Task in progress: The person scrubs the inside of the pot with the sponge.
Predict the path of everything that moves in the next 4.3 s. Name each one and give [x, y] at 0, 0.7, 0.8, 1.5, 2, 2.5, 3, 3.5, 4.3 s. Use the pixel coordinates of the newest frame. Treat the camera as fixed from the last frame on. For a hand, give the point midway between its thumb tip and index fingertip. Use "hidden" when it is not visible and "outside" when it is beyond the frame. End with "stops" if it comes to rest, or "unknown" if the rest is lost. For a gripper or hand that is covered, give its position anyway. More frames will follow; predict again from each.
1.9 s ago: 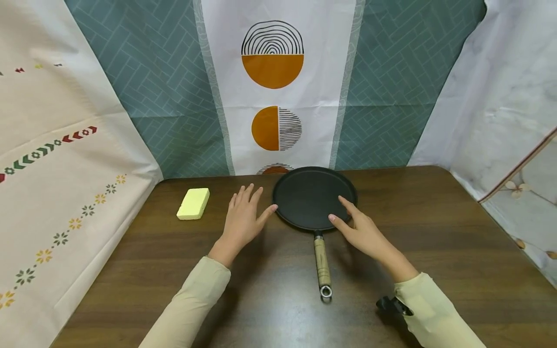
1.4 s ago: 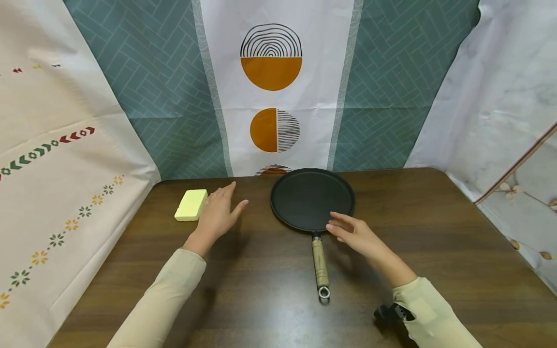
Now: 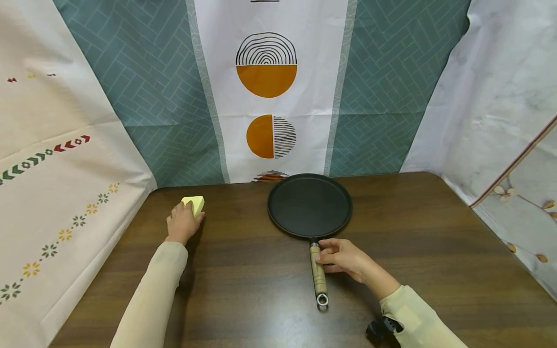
yellow sponge: [190, 209] [190, 209] [190, 209] [198, 207] [220, 201] [251, 196] [271, 193] [287, 197] [299, 207]
left hand: [193, 208] [191, 210] [190, 210] [198, 207] [221, 201] [252, 198] [271, 195] [287, 198] [300, 211]

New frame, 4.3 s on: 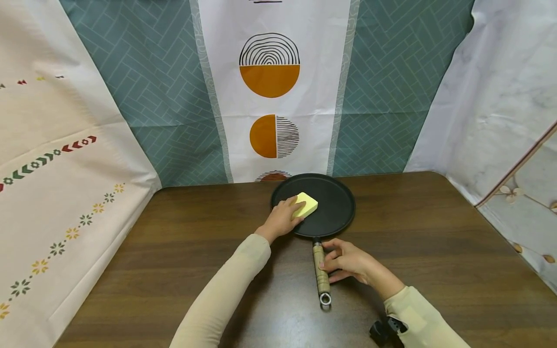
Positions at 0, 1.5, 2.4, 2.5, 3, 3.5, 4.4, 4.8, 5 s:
yellow sponge: [302, 206] [318, 218] [327, 220] [328, 219] [333, 215] [335, 212] [339, 204] [339, 200] [337, 198]
left hand: [303, 210] [315, 223] [323, 225] [324, 224] [330, 220] [332, 217] [337, 207] [338, 203] [338, 200]

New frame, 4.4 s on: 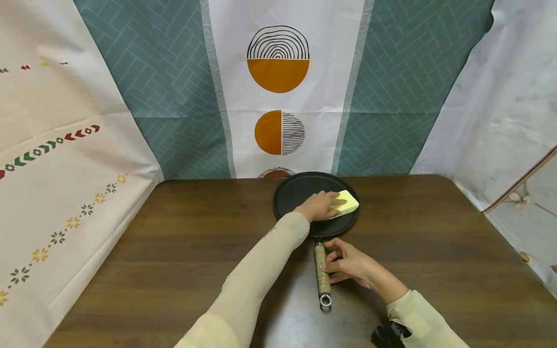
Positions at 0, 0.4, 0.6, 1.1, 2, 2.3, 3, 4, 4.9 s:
yellow sponge: [343, 204] [343, 200] [341, 198] [336, 190] [312, 183] [308, 184] [302, 185] [298, 192] [303, 199]
left hand: [342, 207] [342, 203] [342, 200] [336, 191] [314, 183] [310, 183] [302, 185] [298, 194] [304, 204]

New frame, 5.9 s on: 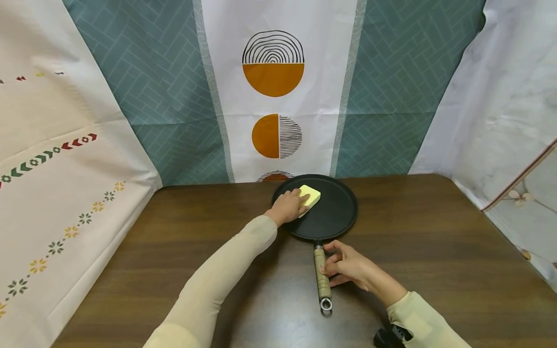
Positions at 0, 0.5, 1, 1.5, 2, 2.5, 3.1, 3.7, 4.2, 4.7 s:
yellow sponge: [305, 199] [308, 190] [314, 186] [319, 186] [323, 192] [327, 200] [330, 209] [330, 219] [320, 217] [310, 216]
left hand: [307, 201] [311, 192] [317, 188] [321, 188] [322, 195] [324, 204] [327, 215] [326, 225] unknown

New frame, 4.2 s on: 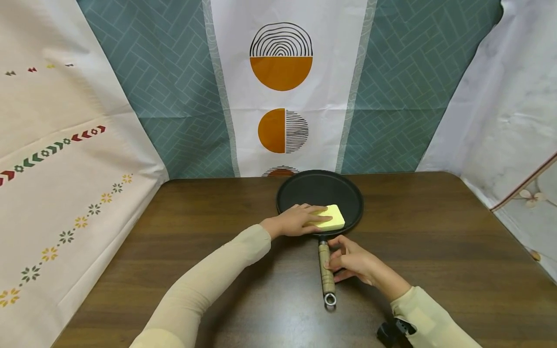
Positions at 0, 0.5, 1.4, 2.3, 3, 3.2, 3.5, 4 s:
yellow sponge: [325, 214] [316, 212] [303, 196] [299, 190] [296, 187] [294, 189] [292, 193] [294, 198]

